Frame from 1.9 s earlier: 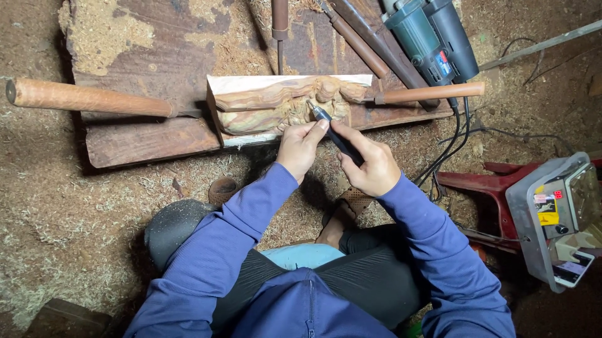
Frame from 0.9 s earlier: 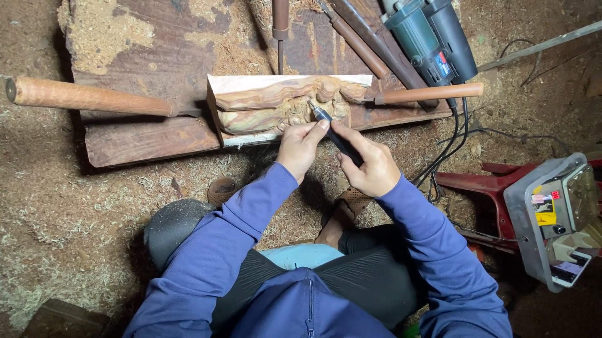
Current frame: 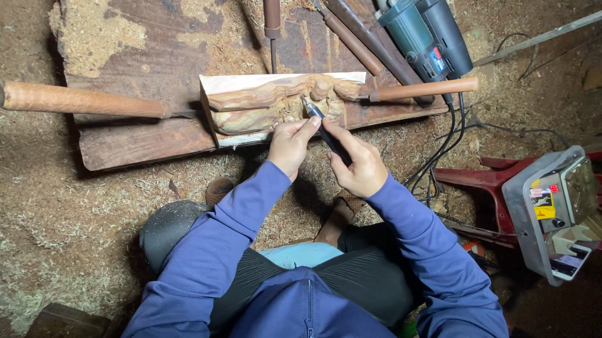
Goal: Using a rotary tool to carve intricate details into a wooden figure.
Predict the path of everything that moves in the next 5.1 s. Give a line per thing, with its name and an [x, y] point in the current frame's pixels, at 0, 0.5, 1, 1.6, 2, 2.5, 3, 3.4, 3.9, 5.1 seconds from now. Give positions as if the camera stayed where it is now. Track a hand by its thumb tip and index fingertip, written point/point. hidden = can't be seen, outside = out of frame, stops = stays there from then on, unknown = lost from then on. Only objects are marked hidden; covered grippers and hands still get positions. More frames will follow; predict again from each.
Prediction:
dark pen-style rotary carving tool: [329, 136] [328, 136] [327, 144] [321, 137] [320, 145] [331, 166] [323, 137] stops
left hand: [320, 119]/[325, 119] [316, 119]/[319, 117] [320, 125]/[325, 129] [316, 115]/[321, 121] [317, 119]/[323, 126] [328, 146]/[331, 151] [320, 119]/[323, 123] [314, 121]/[318, 126] [318, 122]/[321, 126] [317, 117]/[321, 120]
right hand: [330, 152]/[321, 124] [328, 152]/[321, 119] [328, 163]/[325, 127] [321, 156]/[322, 116] [317, 162]/[320, 123] [327, 181]/[331, 145] [325, 154]/[318, 120] [321, 155]/[312, 120] stops

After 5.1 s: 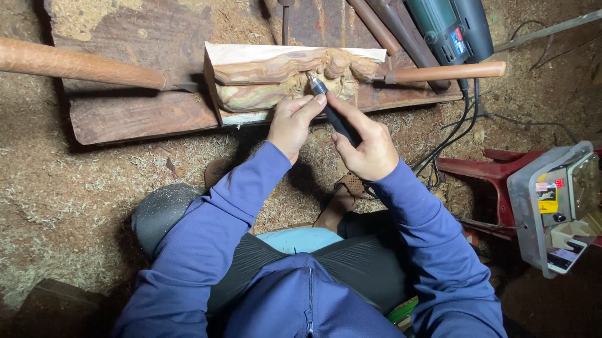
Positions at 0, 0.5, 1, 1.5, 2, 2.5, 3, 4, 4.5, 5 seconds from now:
dark pen-style rotary carving tool: [335, 115] [337, 113] [342, 112] [341, 109] [344, 112] [346, 113] [348, 116] stops
left hand: [330, 96]/[334, 100] [328, 99]/[331, 101] [335, 99]/[340, 101] [328, 101]/[334, 102] [334, 101]/[340, 103] [338, 101]/[343, 104] stops
right hand: [336, 134]/[327, 95] [339, 134]/[327, 94] [345, 131]/[331, 97] [346, 129]/[335, 94] [348, 131]/[334, 98] [352, 131]/[338, 98] [352, 135]/[339, 103] stops

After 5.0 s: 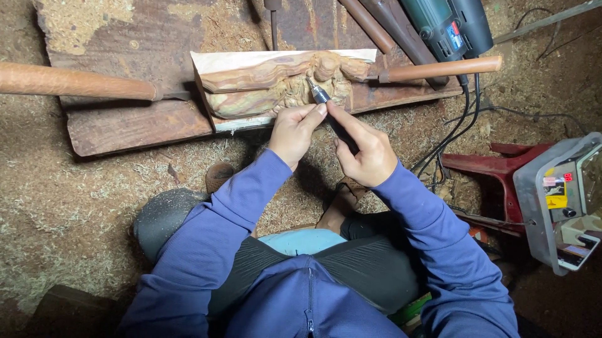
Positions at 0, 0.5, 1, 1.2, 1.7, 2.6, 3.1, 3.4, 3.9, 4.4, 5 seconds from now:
dark pen-style rotary carving tool: [336, 122] [339, 145] [328, 129] [329, 129] [330, 131] [326, 140] [315, 136] [315, 136] [315, 137] [378, 166] [363, 173]
left hand: [329, 104]/[337, 109] [332, 124]/[339, 131] [320, 112]/[325, 116] [319, 112]/[325, 119] [322, 113]/[326, 122] [317, 122]/[320, 130] [307, 119]/[311, 128] [308, 117]/[311, 128] [311, 118]/[313, 128] [343, 191]/[332, 175] [306, 233]/[297, 225]
right hand: [338, 138]/[327, 107] [336, 165]/[342, 124] [330, 149]/[326, 108] [330, 149]/[327, 108] [332, 150]/[328, 110] [326, 157]/[327, 121] [313, 151]/[316, 115] [314, 150]/[316, 115] [313, 153]/[317, 118] [370, 178]/[370, 165] [357, 182]/[352, 164]

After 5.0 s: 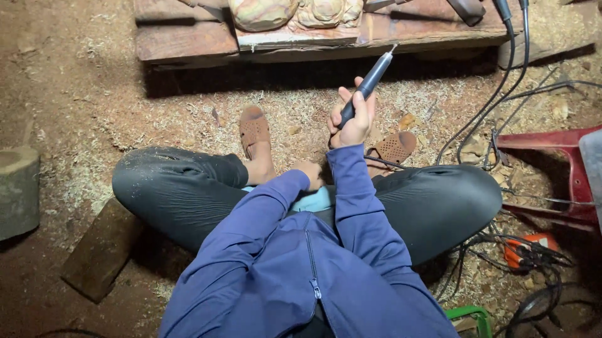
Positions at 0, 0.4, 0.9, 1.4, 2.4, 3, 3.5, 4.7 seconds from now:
dark pen-style rotary carving tool: [368, 86] [379, 80] [320, 58] [313, 32] [317, 31] [316, 34] [317, 38] [317, 43]
left hand: [323, 182]/[317, 176] [326, 150]/[327, 150] [323, 42]/[324, 38] [314, 21]/[318, 25] [318, 18]/[324, 23] [316, 29]/[322, 31] [318, 33]/[323, 38] [317, 39]/[322, 41]
right hand: [359, 92]/[359, 80] [369, 86]/[403, 65] [305, 67]/[324, 21] [305, 45]/[317, 3] [305, 43]/[321, 3] [305, 44]/[321, 2] [302, 46]/[318, 5] [305, 51]/[321, 13]

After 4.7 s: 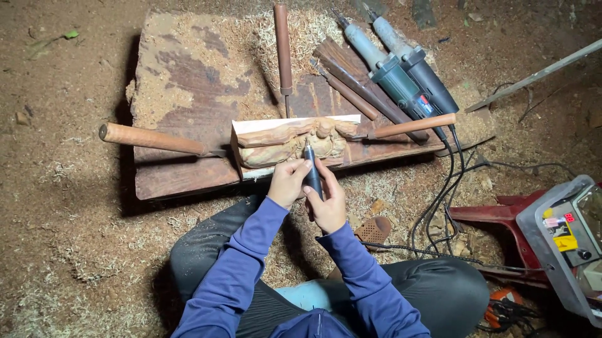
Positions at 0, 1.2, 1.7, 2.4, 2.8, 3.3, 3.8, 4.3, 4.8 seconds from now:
left hand: [307, 164]/[311, 165] [307, 168]/[311, 170] [308, 168]/[312, 175] [307, 168]/[311, 177] [306, 168]/[310, 175] [309, 169]/[313, 176] [309, 167]/[310, 178] [308, 163]/[311, 173] [313, 167]/[318, 174]

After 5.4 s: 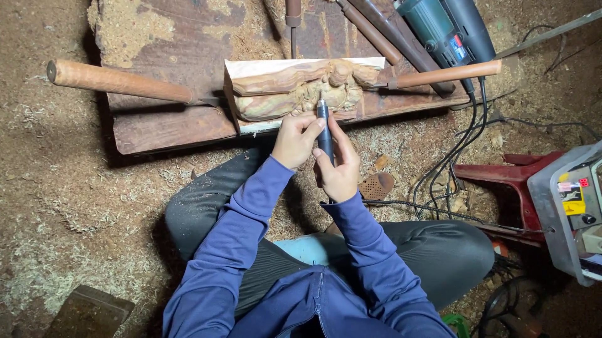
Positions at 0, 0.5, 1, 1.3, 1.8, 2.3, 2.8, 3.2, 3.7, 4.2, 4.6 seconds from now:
dark pen-style rotary carving tool: [324, 134] [323, 133] [324, 133] [325, 132] [326, 135] [324, 132] [351, 175] [389, 164] [355, 134] [352, 126] [352, 125]
left hand: [321, 122]/[327, 129] [319, 120]/[323, 131] [320, 120]/[323, 133] [320, 120]/[322, 134] [322, 122]/[326, 132] [318, 120]/[321, 132] [353, 159]/[359, 156] [370, 148]/[377, 146] [345, 118]/[348, 111] [345, 111]/[350, 108] [340, 114]/[349, 109]
right hand: [318, 149]/[332, 119] [317, 146]/[333, 116] [318, 147]/[333, 116] [319, 146]/[334, 115] [319, 149]/[334, 117] [319, 147]/[332, 114] [345, 189]/[359, 159] [393, 185]/[382, 155] [357, 154]/[345, 124] [354, 141]/[340, 113] [360, 141]/[343, 111]

